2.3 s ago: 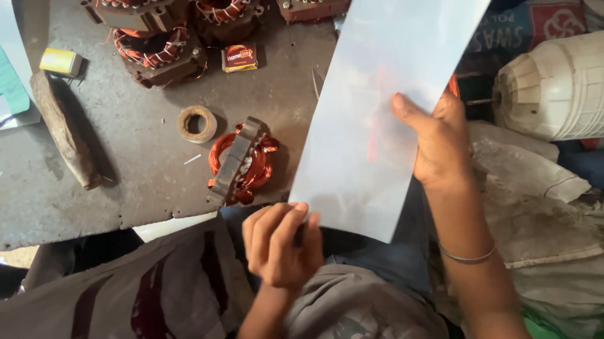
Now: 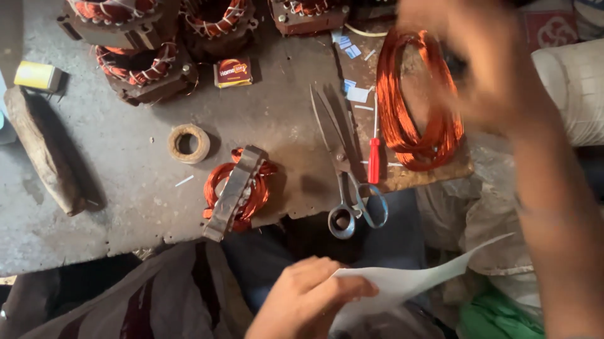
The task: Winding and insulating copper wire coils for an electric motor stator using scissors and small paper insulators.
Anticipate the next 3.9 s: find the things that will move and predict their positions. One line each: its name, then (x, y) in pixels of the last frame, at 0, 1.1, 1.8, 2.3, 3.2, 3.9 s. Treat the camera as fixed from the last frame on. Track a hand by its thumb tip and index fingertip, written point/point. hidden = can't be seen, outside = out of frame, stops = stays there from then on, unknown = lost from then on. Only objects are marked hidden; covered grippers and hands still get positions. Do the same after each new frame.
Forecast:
white insulation sheet: (406, 282) (306, 197) (353, 156) (358, 146) (369, 158) (365, 161)
large metal scissors: (343, 165) (355, 166) (427, 249) (455, 172) (409, 306) (398, 287)
left hand: (353, 304)/(362, 292) (287, 265)/(303, 268) (326, 200)/(337, 211) (322, 208)/(334, 216) (350, 221)/(355, 225) (348, 220)/(352, 226)
right hand: (439, 159)/(398, 85) (366, 222)/(365, 209) (402, 312)/(396, 286) (402, 214)/(417, 202) outside/(413, 294) (400, 338)/(403, 275)

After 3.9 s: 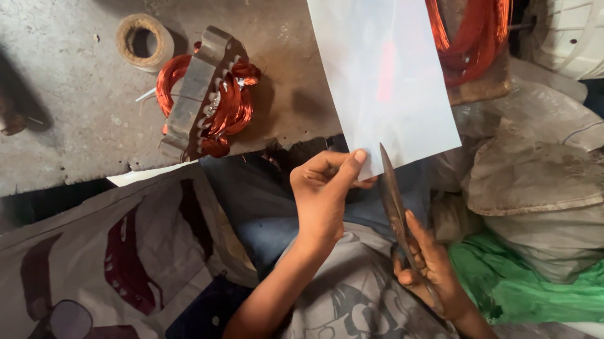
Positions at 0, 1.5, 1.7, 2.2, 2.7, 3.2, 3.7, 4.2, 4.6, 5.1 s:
white insulation sheet: (385, 80) (385, 86) (383, 87) (383, 92) (377, 98) (379, 105) (374, 102) (381, 97) (386, 98) (381, 95)
large metal scissors: (401, 226) (394, 205) (393, 204) (392, 199) (389, 201) (387, 195) (383, 196) (384, 187) stops
left hand: (358, 155)/(362, 162) (368, 162)/(369, 169) (367, 162)/(367, 169) (366, 171)/(368, 172) (360, 162)/(361, 169) (365, 175)/(368, 180) (354, 161)/(358, 166) (363, 171)/(366, 177) (369, 179)/(368, 186) (360, 159)/(360, 168)
right hand: (402, 276)/(407, 214) (389, 255)/(401, 196) (381, 255)/(401, 195) (378, 253)/(396, 192) (386, 253)/(393, 194) (376, 247)/(391, 188) (371, 249)/(386, 191) (372, 246)/(389, 186) (378, 255)/(392, 187) (377, 246)/(392, 187)

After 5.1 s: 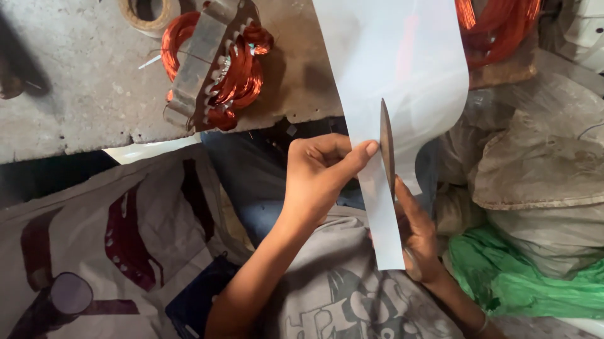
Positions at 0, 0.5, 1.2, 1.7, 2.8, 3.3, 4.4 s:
white insulation sheet: (398, 80) (397, 81) (407, 71) (400, 71) (410, 91) (302, 142) (302, 142)
large metal scissors: (392, 179) (390, 177) (389, 175) (388, 169) (384, 161) (386, 156) (354, 22)
left hand: (371, 147)/(370, 157) (370, 150)/(373, 157) (371, 147)/(371, 152) (367, 144)/(370, 151) (363, 130)/(365, 138) (370, 142)/(371, 150) (330, 156)/(332, 158)
right hand: (378, 237)/(398, 179) (375, 237)/(396, 176) (378, 241)/(397, 178) (370, 226)/(395, 172) (364, 227)/(391, 173) (381, 203)/(391, 164) (502, 249)/(463, 246)

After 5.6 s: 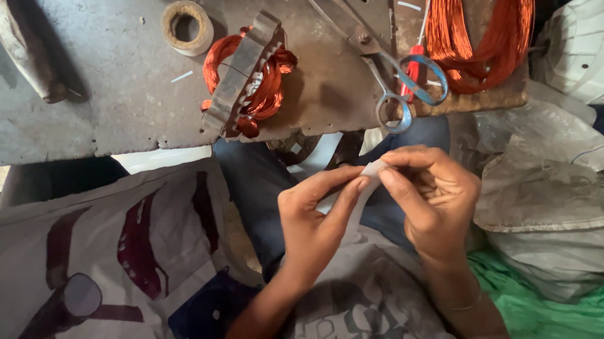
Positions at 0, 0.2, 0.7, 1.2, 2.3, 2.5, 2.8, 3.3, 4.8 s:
narrow white insulation strip: (363, 188) (364, 188) (340, 188) (332, 173) (312, 205) (308, 185) (305, 173) (312, 179) (315, 165)
large metal scissors: (372, 49) (372, 49) (372, 49) (372, 49) (372, 49) (372, 49) (368, 45) (454, 152) (390, 189)
left hand: (363, 180)/(358, 166) (363, 180)/(354, 169) (317, 190)/(311, 170) (279, 202)/(306, 173) (370, 192)/(369, 185) (358, 170)/(360, 169) (352, 157)/(353, 153) (365, 167)/(365, 161) (373, 138)/(370, 132)
right hand: (390, 169)/(392, 157) (389, 172)/(391, 158) (400, 167)/(397, 149) (403, 167)/(400, 156) (392, 175)/(391, 168) (415, 112)/(423, 92) (399, 97)/(395, 63) (413, 204)/(407, 173) (378, 252)/(371, 215)

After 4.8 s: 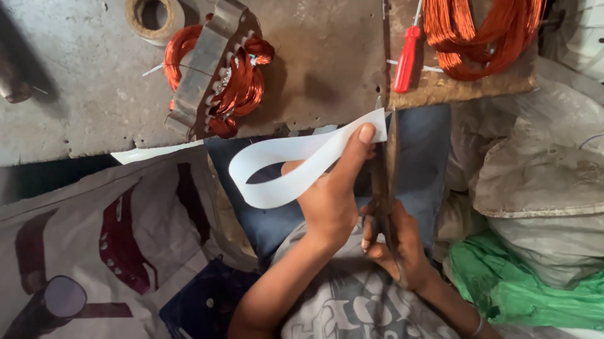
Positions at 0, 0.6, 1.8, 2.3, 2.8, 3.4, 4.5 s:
narrow white insulation strip: (304, 162) (306, 154) (367, 114) hidden hidden (312, 172) (351, 155)
large metal scissors: (385, 184) (386, 184) (483, 150) (447, 153) (448, 148) (487, 124) (510, 117)
left hand: (366, 132)/(363, 125) (373, 130)/(370, 125) (348, 167)/(339, 162) unknown
right hand: (373, 249)/(366, 208) (362, 237)/(367, 219) (378, 188)/(420, 153) (374, 191)/(399, 160) (375, 187)/(403, 154) (392, 177)/(426, 141) (414, 176)/(442, 144)

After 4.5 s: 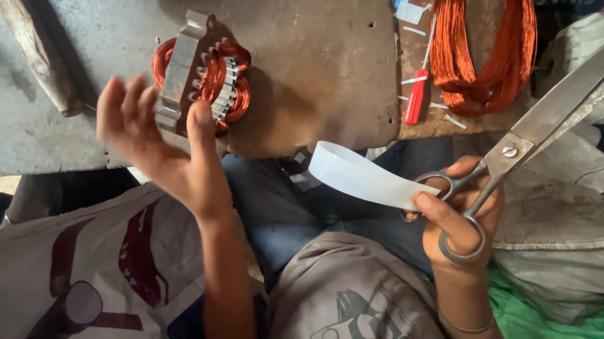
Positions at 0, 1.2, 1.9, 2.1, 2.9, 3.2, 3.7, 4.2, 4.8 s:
narrow white insulation strip: (368, 179) (324, 205) (288, 113) (297, 112) (296, 113) (292, 109) (289, 102) (318, 182) (312, 119)
large metal scissors: (511, 152) (485, 133) (372, 190) (360, 172) (353, 157) (351, 156) (350, 150) (446, 136) (405, 160)
left hand: (197, 108)/(142, 103) (366, 195)/(357, 189) (329, 97)/(327, 102) (336, 94)/(335, 98) (332, 90)/(331, 92) (330, 87)/(329, 91) (330, 82)/(327, 87) (364, 164)/(362, 161) (332, 101)/(332, 100)
right hand: (426, 200)/(452, 173) (402, 182)/(433, 151) (363, 232)/(359, 206) (348, 226)/(349, 195) (338, 208)/(345, 190) (338, 205)/(348, 192) (337, 199)/(348, 191) (380, 175)/(408, 147) (370, 205)/(381, 179)

